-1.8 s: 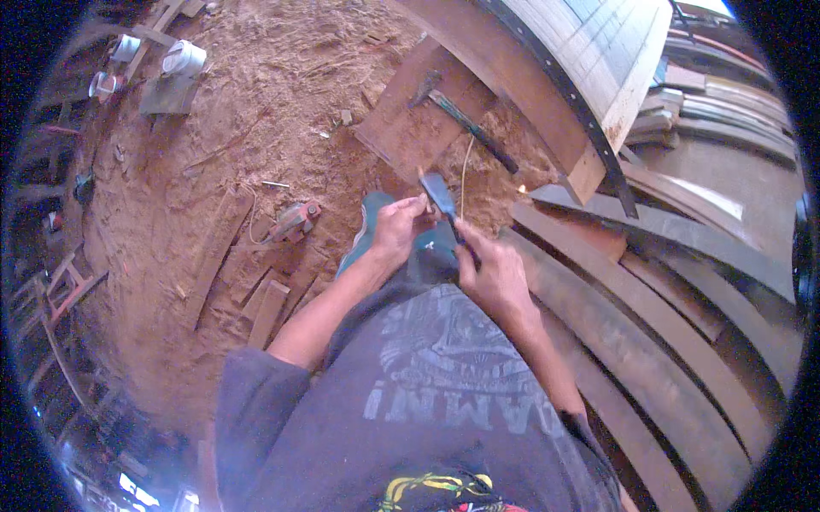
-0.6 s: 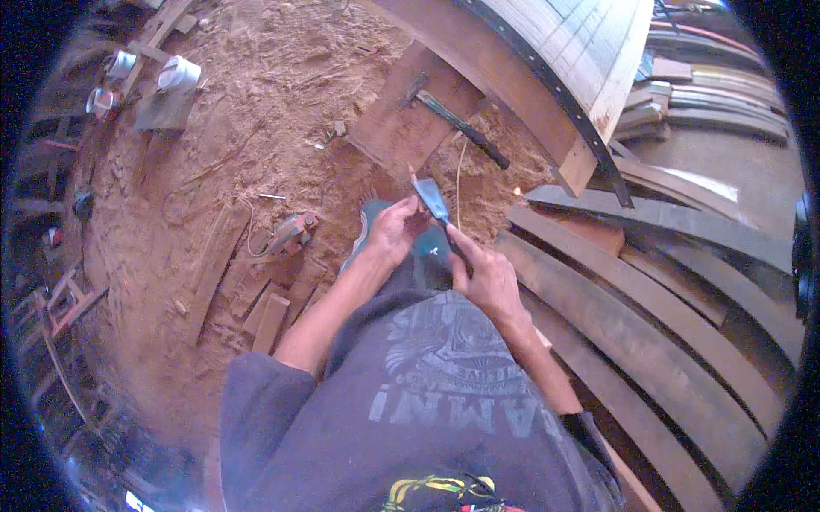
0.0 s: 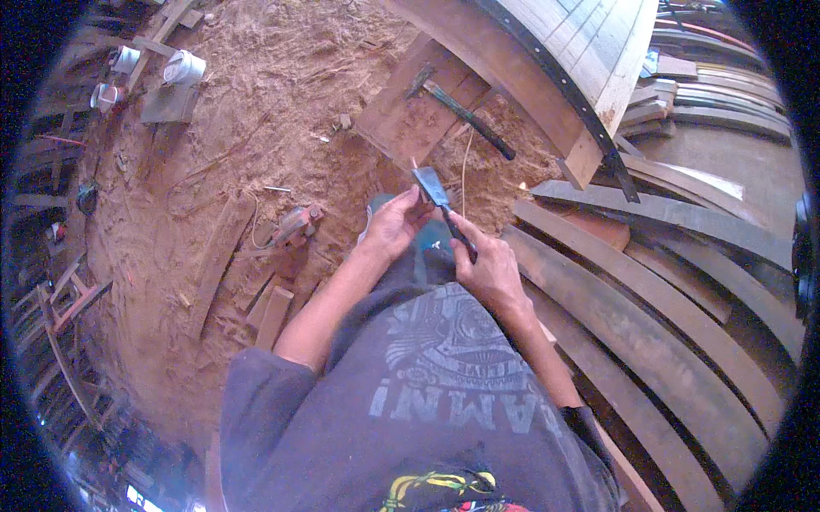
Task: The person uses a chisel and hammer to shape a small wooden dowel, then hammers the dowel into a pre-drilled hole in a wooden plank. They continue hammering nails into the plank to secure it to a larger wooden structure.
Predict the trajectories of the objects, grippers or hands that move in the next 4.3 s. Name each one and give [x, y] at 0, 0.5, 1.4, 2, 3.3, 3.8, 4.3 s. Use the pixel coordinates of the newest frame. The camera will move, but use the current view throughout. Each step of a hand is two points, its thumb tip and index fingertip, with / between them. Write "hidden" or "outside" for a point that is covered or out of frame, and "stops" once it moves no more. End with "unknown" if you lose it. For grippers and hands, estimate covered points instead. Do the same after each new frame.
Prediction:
wide metal chisel with dark handle: [446, 211] [444, 214] [447, 215] [446, 209] [439, 198] [488, 200] [518, 208]
small wooden dowel: [420, 183] [420, 186] [422, 179] [421, 181] [423, 187] [391, 176] [356, 163]
left hand: [413, 189]/[422, 191] [416, 188]/[421, 189] [416, 191]/[424, 191] [417, 183]/[423, 187] [417, 186]/[425, 193] [427, 191]/[422, 186] [351, 162]/[353, 162]
right hand: [457, 246]/[455, 217] [456, 246]/[454, 218] [456, 253]/[455, 221] [455, 244]/[455, 213] [447, 238]/[445, 203] [488, 237]/[502, 211] [490, 246]/[501, 233]

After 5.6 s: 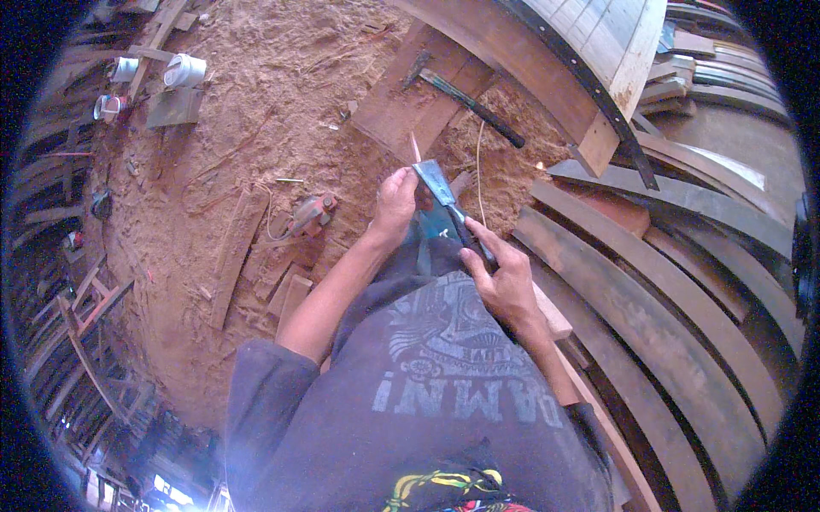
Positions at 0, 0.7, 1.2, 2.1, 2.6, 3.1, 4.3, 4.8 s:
wide metal chisel with dark handle: [452, 211] [456, 207] [447, 189] [450, 200] [450, 194] [447, 206] [446, 211] [440, 178]
right hand: [466, 254]/[473, 222] [473, 246]/[473, 215] [462, 226]/[464, 198] [465, 235]/[467, 208] [464, 229]/[466, 202] [464, 240]/[464, 210] [459, 246]/[458, 216] [451, 215]/[454, 188]

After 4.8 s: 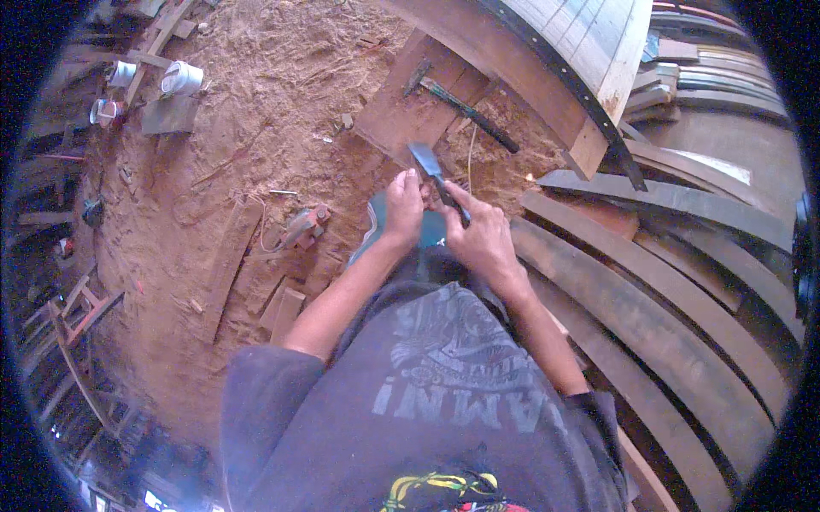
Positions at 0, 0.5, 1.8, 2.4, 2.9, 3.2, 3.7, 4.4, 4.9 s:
wide metal chisel with dark handle: [439, 183] [444, 206] [463, 159] [461, 127] [445, 203] [447, 204] [437, 184] [444, 200] [440, 184]
small wooden dowel: [418, 168] [414, 158] [421, 192] [428, 199] [415, 168] [416, 174] [421, 178] [416, 167] [423, 175]
left hand: [409, 166]/[422, 180] [408, 168]/[419, 181] [416, 197]/[415, 203] [424, 216]/[429, 224] [412, 178]/[423, 187] [409, 183]/[419, 183] [414, 182]/[424, 181] stops
right hand: [451, 218]/[452, 193] [452, 238]/[452, 210] [452, 206]/[460, 195] [442, 183]/[456, 167] [460, 239]/[461, 209] [462, 239]/[462, 209] [450, 221]/[449, 192] stops

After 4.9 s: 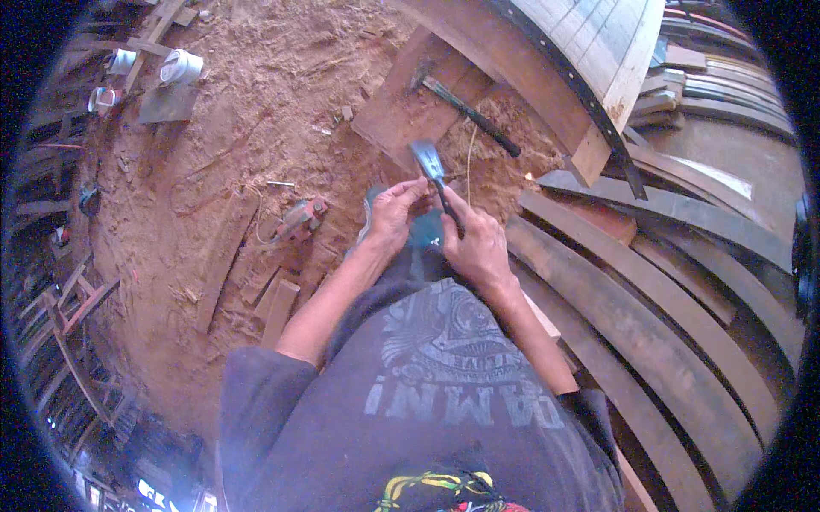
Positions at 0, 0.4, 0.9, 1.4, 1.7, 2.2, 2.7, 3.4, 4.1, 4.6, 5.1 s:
wide metal chisel with dark handle: [439, 187] [447, 188] [468, 150] [473, 144] [472, 198] [450, 213] [445, 194] [447, 204] [439, 187] [446, 201] [483, 149]
small wooden dowel: [423, 175] [413, 169] [417, 181] [439, 213] [417, 172] [416, 158] [416, 159] [416, 158] [421, 169] [418, 156] [429, 179]
left hand: [419, 183]/[425, 185] [413, 186]/[421, 190] [405, 180]/[421, 178] [417, 229]/[421, 235] [413, 182]/[423, 192] [415, 171]/[429, 179] [414, 170]/[426, 184] [414, 170]/[425, 184] [417, 170]/[428, 180] [417, 169]/[426, 176] [418, 207]/[412, 202]
right hand: [452, 227]/[453, 198] [452, 218]/[462, 196] [439, 207]/[454, 197] [457, 198]/[475, 182] [478, 245]/[491, 215] [458, 252]/[464, 223] [455, 229]/[460, 203] [457, 232]/[458, 204] [447, 220]/[449, 190] [450, 230]/[453, 202] [456, 199]/[465, 194]

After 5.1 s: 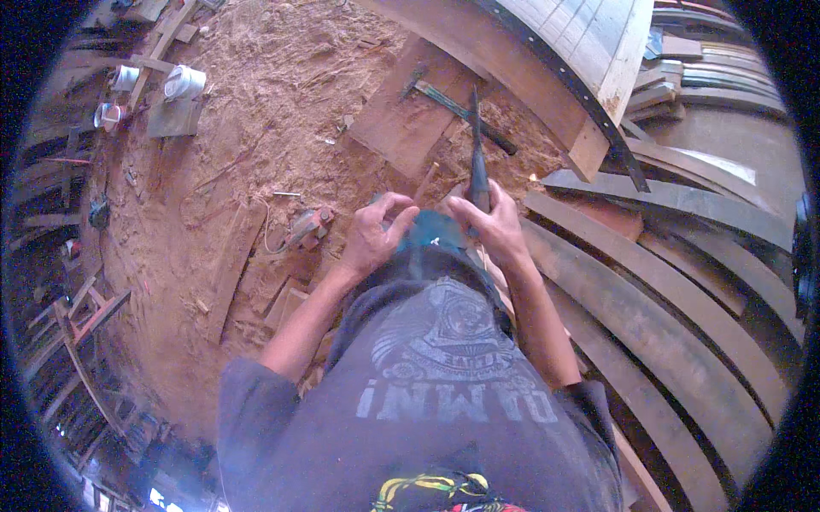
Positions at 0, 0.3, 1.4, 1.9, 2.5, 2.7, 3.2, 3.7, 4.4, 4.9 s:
wide metal chisel with dark handle: [477, 150] [466, 129] [438, 189] [439, 201] [441, 191] [437, 200] [467, 165] [479, 155] [457, 213] [446, 208]
small wooden dowel: [425, 183] [426, 203] [420, 181] [417, 167] [419, 175] [414, 164] [415, 168] [430, 198] [416, 166] [413, 161]
left hand: [416, 211]/[410, 206] [416, 223]/[412, 218] [411, 180]/[417, 183] [414, 177]/[423, 179] [412, 179]/[420, 186] [412, 176]/[420, 181] [409, 184]/[420, 185] [403, 183]/[404, 178] [413, 176]/[425, 186] [411, 173]/[421, 186]
right hand: [452, 200]/[462, 196] [437, 183]/[452, 172] [448, 223]/[449, 192] [448, 238]/[450, 210] [451, 228]/[451, 197] [445, 231]/[446, 199] [446, 212]/[451, 209] [447, 210]/[461, 199] [471, 255]/[479, 221] [455, 240]/[457, 211]

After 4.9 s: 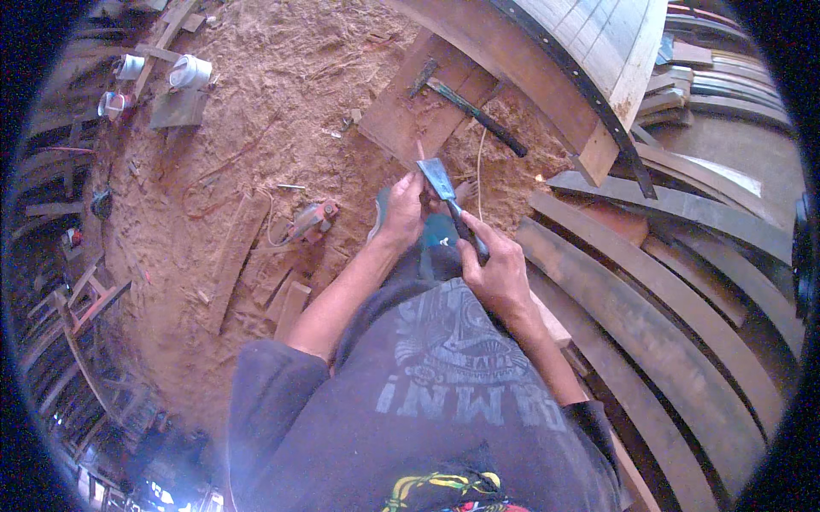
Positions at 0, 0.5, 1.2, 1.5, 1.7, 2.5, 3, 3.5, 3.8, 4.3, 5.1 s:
wide metal chisel with dark handle: [454, 206] [448, 189] [451, 196] [451, 204] [448, 190] [468, 107] [527, 124] [513, 181] [503, 182] [488, 182] [487, 178]
small wooden dowel: [422, 156] [425, 165] [426, 157] [424, 156] [426, 164] [424, 180] [423, 151] [439, 146] [449, 148] [437, 151] [442, 155]
left hand: [418, 168]/[428, 182] [421, 168]/[431, 181] [426, 171]/[436, 184] [426, 172]/[436, 183] [427, 172]/[436, 182] [408, 202]/[401, 190] [410, 173]/[405, 168] [439, 165]/[442, 163] [448, 166]/[450, 161] [436, 169]/[441, 163] [444, 168]/[448, 160]
right hand: [462, 238]/[465, 210] [458, 227]/[460, 200] [456, 231]/[457, 202] [457, 233]/[456, 201] [454, 228]/[454, 197] [441, 166]/[451, 149] [518, 174]/[529, 160] [535, 212]/[528, 179] [527, 212]/[517, 182] [515, 214]/[507, 186] [509, 207]/[504, 180]

